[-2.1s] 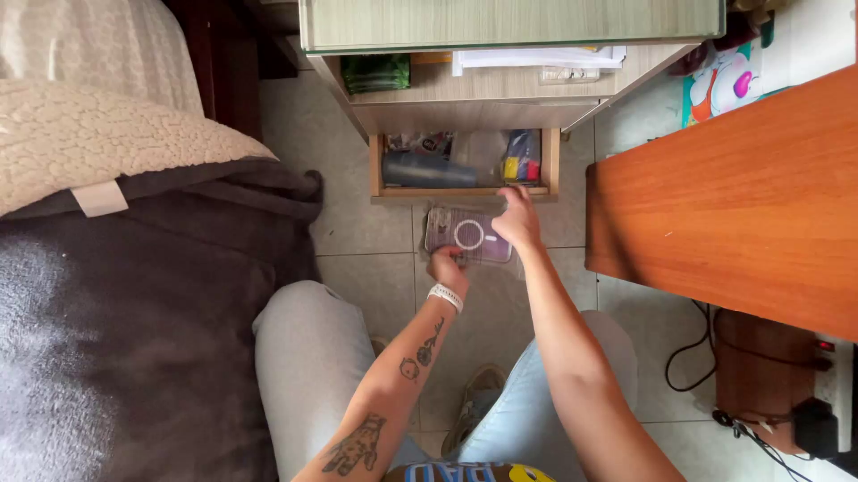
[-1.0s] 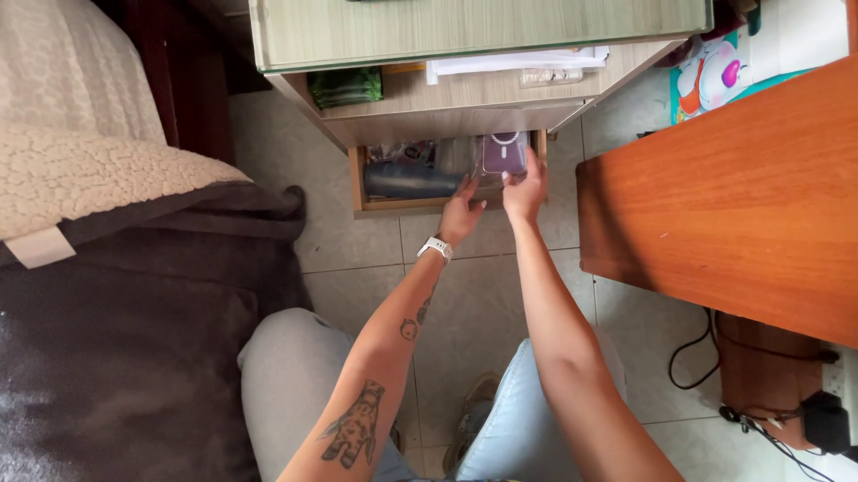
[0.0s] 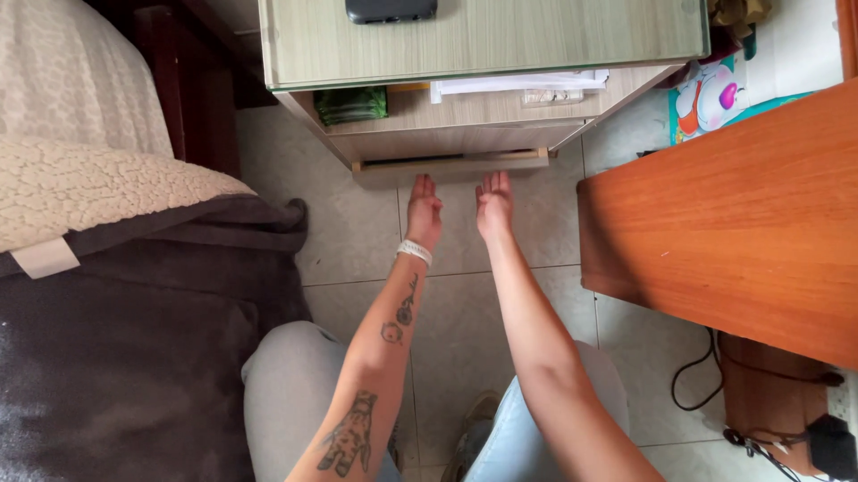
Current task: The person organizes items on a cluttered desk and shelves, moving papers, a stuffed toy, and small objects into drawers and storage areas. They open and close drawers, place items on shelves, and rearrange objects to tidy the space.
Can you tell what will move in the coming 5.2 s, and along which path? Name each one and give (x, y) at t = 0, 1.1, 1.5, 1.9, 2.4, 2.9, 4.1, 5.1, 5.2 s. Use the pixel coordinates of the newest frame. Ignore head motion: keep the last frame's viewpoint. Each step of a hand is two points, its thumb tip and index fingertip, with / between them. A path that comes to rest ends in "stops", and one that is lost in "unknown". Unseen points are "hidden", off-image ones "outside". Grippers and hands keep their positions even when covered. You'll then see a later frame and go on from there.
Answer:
tan cardboard strip: hidden (557, 158) (557, 158) (557, 158) (557, 158) (555, 170) (512, 213) (546, 234) (567, 244)
left hand: (441, 205)/(420, 174) (470, 208)/(480, 176) (486, 211)/(498, 183) (525, 206)/(539, 184) (521, 212)/(539, 195) (502, 217)/(516, 202) (493, 245)/(496, 235) (550, 220)/(544, 213) (576, 226)/(570, 221)
right hand: (478, 197)/(507, 170) (483, 212)/(480, 181) (503, 220)/(501, 191) (543, 206)/(544, 184) (536, 195)/(546, 166) (534, 199)/(544, 168) (532, 242)/(539, 221) (550, 238)/(559, 230) (571, 244)/(581, 237)

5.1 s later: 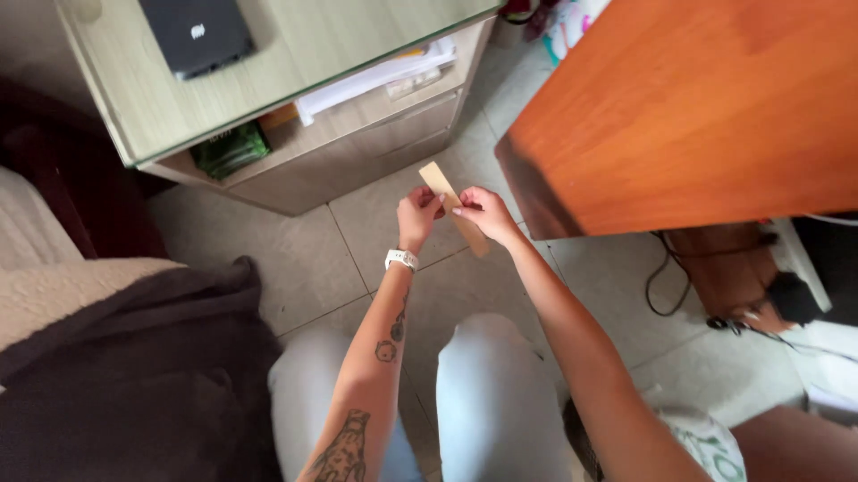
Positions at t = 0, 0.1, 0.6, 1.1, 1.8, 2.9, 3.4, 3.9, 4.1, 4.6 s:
tan cardboard strip: (453, 209) (472, 210) (616, 329) outside outside hidden hidden hidden hidden hidden
left hand: (443, 195)/(438, 190) (463, 192)/(460, 189) (638, 310)/(614, 297) outside outside outside unknown
right hand: (453, 211)/(459, 201) (470, 210)/(476, 200) (657, 409)/(648, 383) outside outside outside outside outside outside outside

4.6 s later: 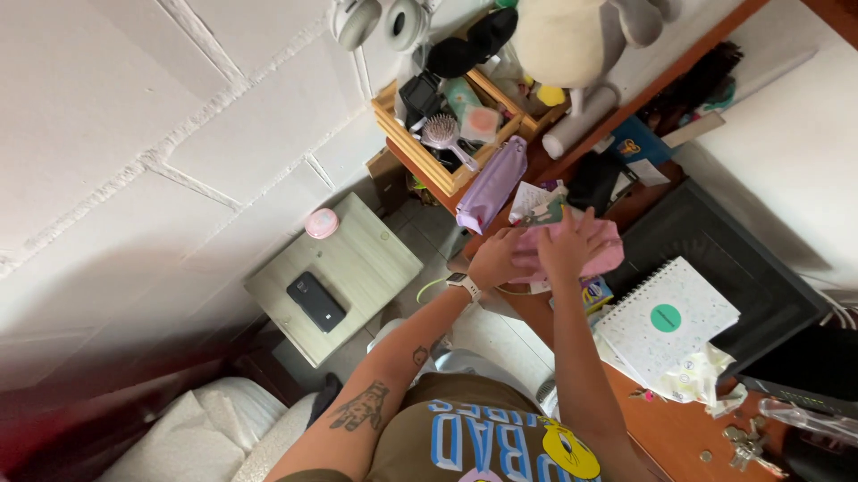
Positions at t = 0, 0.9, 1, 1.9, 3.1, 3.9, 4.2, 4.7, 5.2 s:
pink zippered pouch: (570, 250) (577, 227) stops
black strap bundle: (420, 96) (420, 96) (420, 96) (452, 75) (452, 95) (651, 469) outside outside outside
left hand: (537, 275)/(528, 230) (445, 134)/(443, 120) (442, 122)/(444, 108) (453, 74)/(444, 80) (466, 82)/(451, 65) (681, 462)/(667, 445) outside outside outside
right hand: (541, 228)/(566, 205) (451, 101)/(464, 83) (452, 83)/(464, 65) (436, 84)/(450, 60) (463, 88)/(469, 79) (650, 455)/(647, 436) outside outside outside

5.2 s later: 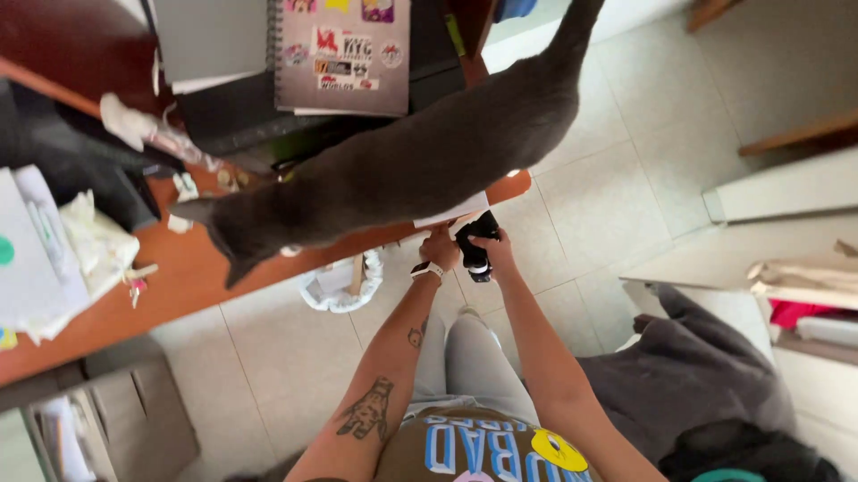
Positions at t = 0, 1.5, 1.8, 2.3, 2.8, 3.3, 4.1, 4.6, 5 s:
black strap bundle: (477, 245) (405, 236) (405, 236) (406, 235) (416, 233) (416, 233) hidden hidden hidden
reddish-brown wooden drawer: (449, 230) (452, 237) (452, 237) (452, 237) (433, 235) (429, 236) (430, 229) (428, 226) (426, 218)
left hand: (455, 240)/(443, 222) (394, 252)/(389, 244) (403, 247)/(389, 228) (420, 234)/(386, 222) (434, 247)/(386, 221) (415, 266)/(391, 209) (418, 245)/(396, 216) (409, 234)/(394, 220) (398, 229)/(398, 221)
right hand: (464, 237)/(482, 226) (407, 252)/(401, 220) (401, 245)/(401, 217) (400, 243)/(393, 212) (437, 233)/(477, 203) (437, 276)/(439, 217) (441, 240)/(458, 193) (445, 228)/(460, 197) (450, 212)/(465, 195)

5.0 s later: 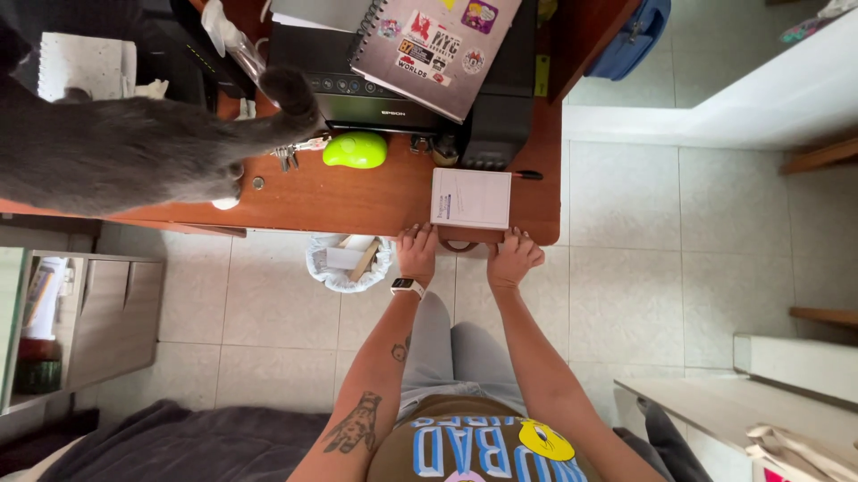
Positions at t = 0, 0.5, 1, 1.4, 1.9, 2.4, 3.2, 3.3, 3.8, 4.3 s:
left hand: (435, 231)/(438, 224) (437, 258)/(436, 246) (350, 317)/(345, 311) (203, 364)/(202, 358) (23, 353)/(17, 348) outside outside outside outside outside
right hand: (489, 239)/(510, 229) (481, 256)/(506, 236) (380, 307)/(371, 291) (242, 343)/(222, 340) (60, 331)/(34, 328) outside outside outside outside outside

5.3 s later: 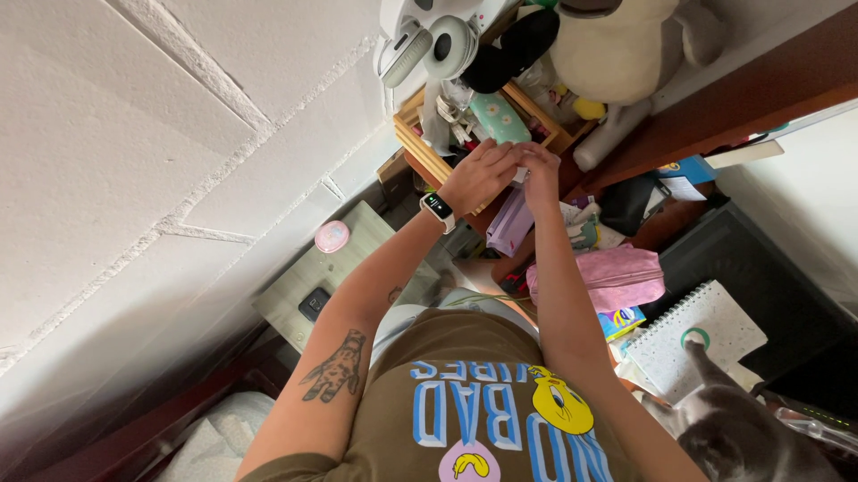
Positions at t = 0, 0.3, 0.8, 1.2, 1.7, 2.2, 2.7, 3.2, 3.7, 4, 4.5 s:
clear packet with pink puff: (520, 166) (525, 166) (508, 147) (505, 147) (485, 151) (464, 169) (443, 168) (435, 159) (456, 151) (477, 138) (478, 160)
black sleep mask: (511, 51) (511, 51) (511, 51) (511, 51) (511, 51) (511, 51) (511, 51) (511, 51) (517, 90) (534, 94) (501, 139)
left hand: (519, 167)/(517, 161) (519, 162)/(518, 163) (517, 176)/(507, 180) (514, 183)/(506, 188) (469, 155)/(461, 166) (459, 178)/(453, 178) (437, 165)/(441, 146) (429, 157)/(437, 139) (449, 152)/(459, 137) (476, 125)/(476, 121) (471, 139)/(472, 135)
right hand: (516, 154)/(514, 142) (524, 157)/(520, 151) (556, 129)/(529, 116) (509, 146)/(524, 125) (510, 149)/(511, 149) (476, 161)/(487, 158) (461, 141)/(469, 136) (465, 111)/(478, 77) (532, 106)/(541, 98) (574, 123)/(584, 110) (564, 166)/(552, 156)

